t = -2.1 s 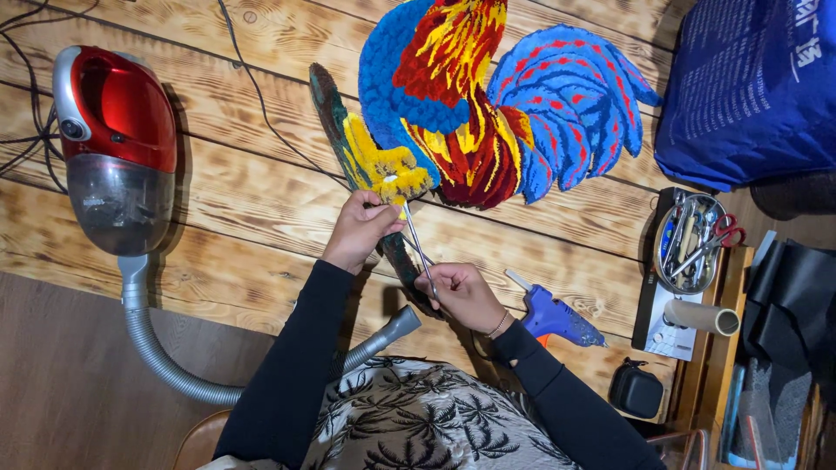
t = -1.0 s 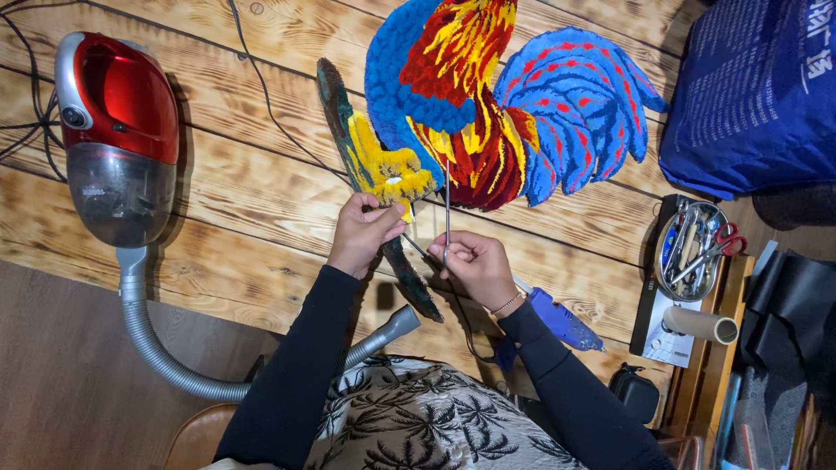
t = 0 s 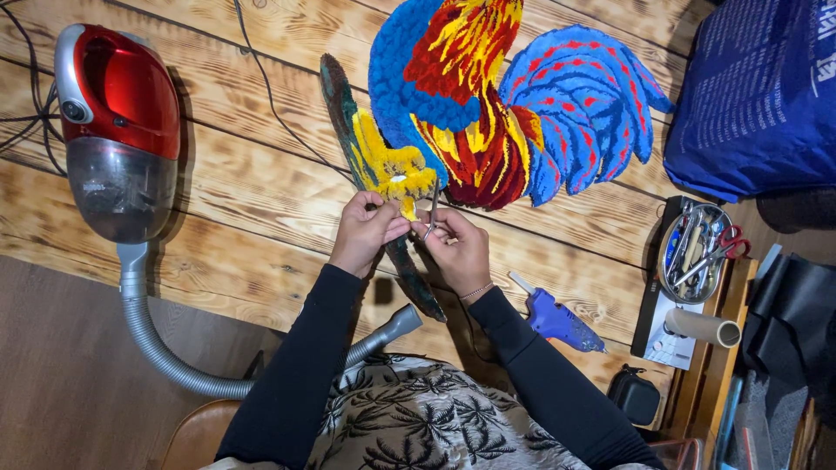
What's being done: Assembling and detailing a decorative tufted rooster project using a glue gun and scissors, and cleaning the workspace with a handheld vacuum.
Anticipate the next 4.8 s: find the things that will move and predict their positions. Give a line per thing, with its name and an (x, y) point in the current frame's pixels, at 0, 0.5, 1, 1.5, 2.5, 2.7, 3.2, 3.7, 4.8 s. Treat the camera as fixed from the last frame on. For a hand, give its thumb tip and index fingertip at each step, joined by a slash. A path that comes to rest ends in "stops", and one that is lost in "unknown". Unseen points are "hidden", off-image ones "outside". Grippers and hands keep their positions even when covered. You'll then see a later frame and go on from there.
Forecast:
slim metal scissors: (434, 211) (442, 208) (451, 198) (436, 240) (425, 244) stops
left hand: (394, 203)/(383, 202) (393, 201)/(382, 200) (411, 211)/(384, 193) (391, 205)/(383, 190) (400, 196)/(378, 189) stops
right hand: (417, 227)/(422, 216) (427, 225)/(432, 220) (442, 228)/(441, 223) (446, 275)/(441, 276) (431, 283)/(432, 298) (420, 281)/(418, 297) (433, 287)/(441, 302) (426, 283)/(421, 294) (433, 274)/(445, 302)

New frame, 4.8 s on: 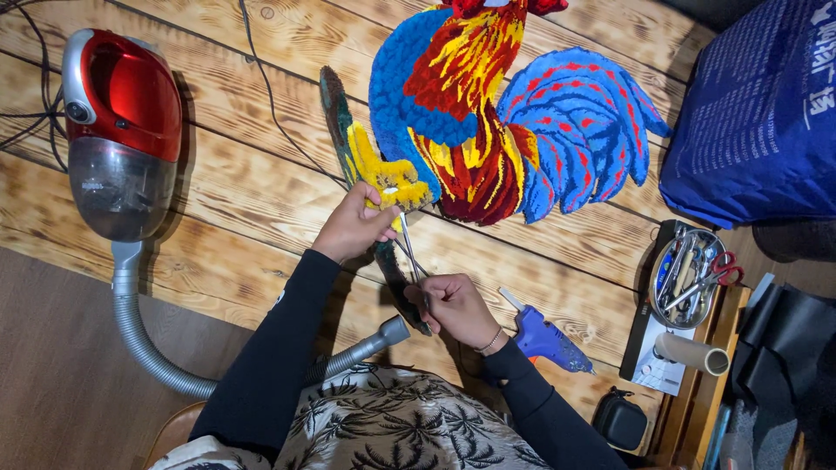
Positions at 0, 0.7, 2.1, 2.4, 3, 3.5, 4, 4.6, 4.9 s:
right hand: (424, 286)/(435, 314) (419, 296)/(407, 302) (416, 294)/(405, 300) (412, 292)/(400, 304) (414, 288)/(401, 299) (413, 286)/(395, 291) (415, 289)/(408, 301) stops

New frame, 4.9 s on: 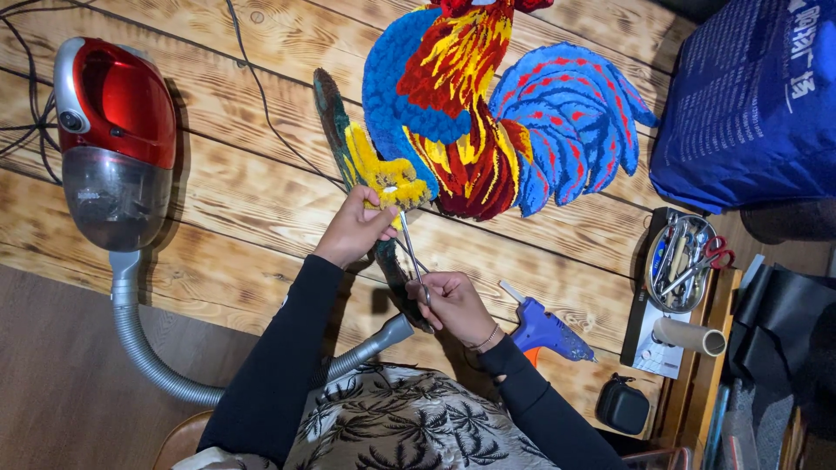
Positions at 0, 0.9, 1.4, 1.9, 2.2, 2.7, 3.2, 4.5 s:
slim metal scissors: (413, 256) (411, 259) (409, 259) (405, 259) (403, 261) (404, 260) (403, 261) (432, 207)
left hand: (394, 209)/(378, 204) (395, 210)/(379, 204) (395, 210)/(380, 204) (394, 209)/(379, 205) (394, 210)/(379, 206) (394, 210)/(379, 205) (391, 211)/(376, 207) (397, 236)/(380, 212)
right hand: (417, 286)/(408, 296) (416, 287)/(403, 298) (413, 285)/(399, 296) (405, 291)/(390, 291) (401, 292)/(388, 294) (400, 288)/(386, 290) (397, 290)/(390, 302) (421, 234)/(426, 228)

